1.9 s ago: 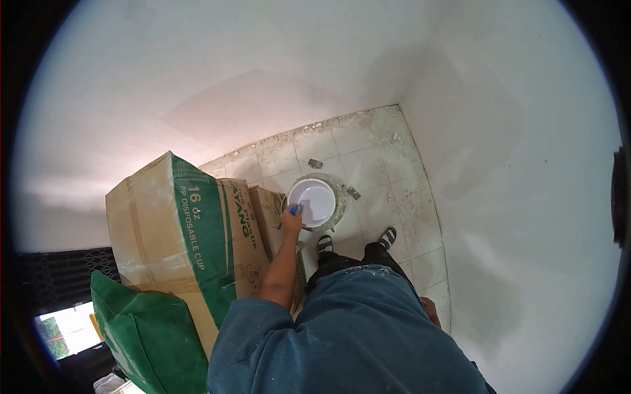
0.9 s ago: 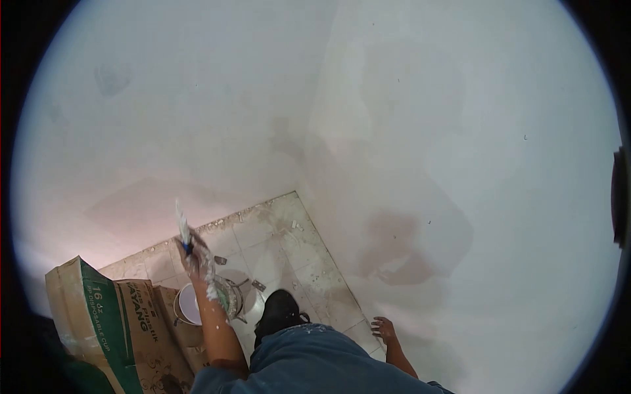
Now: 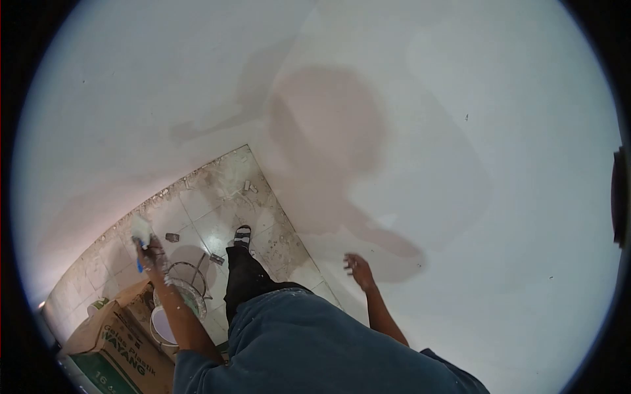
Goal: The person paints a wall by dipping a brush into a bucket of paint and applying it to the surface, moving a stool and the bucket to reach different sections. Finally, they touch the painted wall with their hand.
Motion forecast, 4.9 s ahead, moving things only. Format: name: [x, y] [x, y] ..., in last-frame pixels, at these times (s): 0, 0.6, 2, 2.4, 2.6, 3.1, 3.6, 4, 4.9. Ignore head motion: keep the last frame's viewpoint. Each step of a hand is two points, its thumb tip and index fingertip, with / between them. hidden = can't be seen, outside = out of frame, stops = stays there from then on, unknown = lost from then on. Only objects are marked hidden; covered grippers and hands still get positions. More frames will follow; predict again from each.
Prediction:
blue-handled paintbrush: [142, 245] [265, 153] [325, 154] [351, 111] [315, 149] [329, 161] [333, 176] [375, 95] [392, 105]
left hand: [137, 239]/[139, 233] [267, 159]/[266, 145] [340, 134]/[338, 129] [363, 100]/[361, 94] [331, 132]/[328, 128] [348, 140]/[347, 136] [355, 163]/[351, 159] [384, 93]/[379, 89] [412, 104]/[410, 103]
right hand: [349, 261]/[346, 256] [467, 246]/[463, 239] [482, 280]/[492, 269] [492, 274]/[486, 272] [494, 275]/[486, 271] [493, 281]/[484, 270] [487, 276]/[484, 272] [486, 274]/[484, 267] [485, 272]/[483, 264]

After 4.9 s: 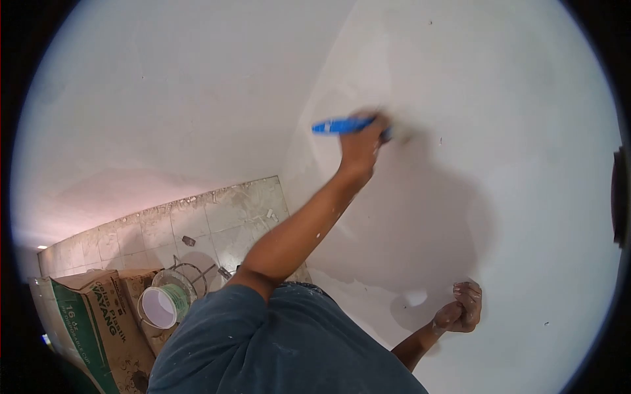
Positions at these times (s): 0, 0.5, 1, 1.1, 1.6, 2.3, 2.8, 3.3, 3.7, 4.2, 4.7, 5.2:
blue-handled paintbrush: [365, 126] [367, 169] [350, 157] [359, 103] [375, 111] [387, 113] [353, 80] [343, 139] [316, 181] [359, 188] [381, 92] [285, 208]
left hand: [383, 125]/[382, 125] [383, 168]/[381, 165] [361, 151]/[359, 150] [373, 110]/[371, 108] [389, 115]/[388, 115] [399, 115]/[396, 111] [363, 83]/[362, 86] [354, 134]/[352, 134] [327, 175]/[326, 176] [369, 186]/[369, 186] [400, 91]/[398, 92] [295, 206]/[291, 208]
right hand: [459, 302]/[459, 293] [460, 299]/[457, 295] [457, 304]/[457, 297] [457, 304]/[457, 298] [459, 303]/[457, 299] [466, 309]/[459, 296] [461, 294]/[461, 287] [460, 290]/[460, 282] [460, 289]/[459, 280] [457, 288]/[458, 280] [460, 293]/[458, 287] [461, 298]/[459, 295]

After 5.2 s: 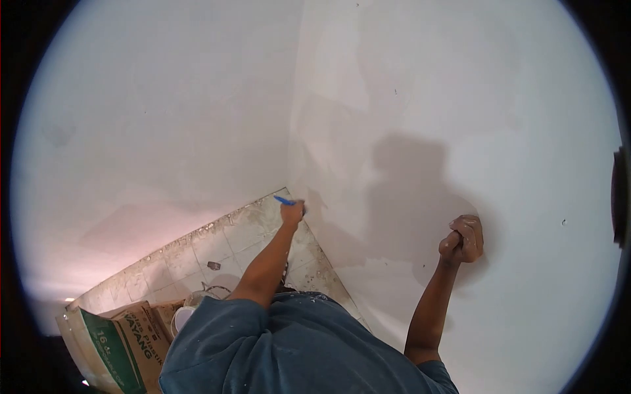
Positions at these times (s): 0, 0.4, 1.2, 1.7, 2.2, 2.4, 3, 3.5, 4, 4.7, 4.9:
blue-handled paintbrush: [292, 204] [235, 294] [168, 359] [180, 329] [189, 322] [188, 322] [188, 322] [182, 329] [187, 330] [162, 340] [182, 323]
left hand: [300, 200]/[298, 203] [237, 286]/[241, 291] [165, 357]/[168, 357] [181, 330]/[182, 330] [189, 323]/[190, 323] [189, 322]/[188, 323] [189, 321]/[190, 321] [175, 330]/[179, 329] [181, 327]/[183, 327] [151, 338]/[158, 338] [170, 318]/[178, 320]
right hand: [460, 229]/[457, 226] [461, 233]/[456, 232] [324, 303]/[320, 303] [327, 367]/[323, 362] [330, 389]/[327, 384] [328, 387]/[325, 382] [330, 382]/[328, 376] [323, 380]/[321, 375] [323, 376]/[321, 371] [338, 352]/[336, 347] [343, 342]/[340, 338]

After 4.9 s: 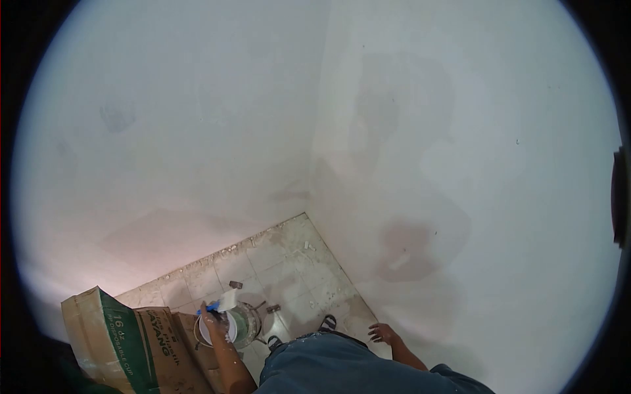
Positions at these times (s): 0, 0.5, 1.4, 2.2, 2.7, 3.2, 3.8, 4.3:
blue-handled paintbrush: [215, 306] [309, 156] [354, 60] [375, 60] [377, 20] [378, 32] [387, 24] [369, 84]
left hand: [204, 300]/[212, 303] [294, 154]/[298, 161] [359, 51]/[361, 53] [376, 55]/[378, 59] [383, 20]/[387, 21] [385, 31]/[387, 33] [396, 27]/[401, 28] [371, 79]/[374, 83]
right hand: [373, 329]/[369, 327] [397, 295]/[393, 288] [471, 185]/[471, 184] [473, 194]/[470, 193] [473, 197]/[469, 194] stops

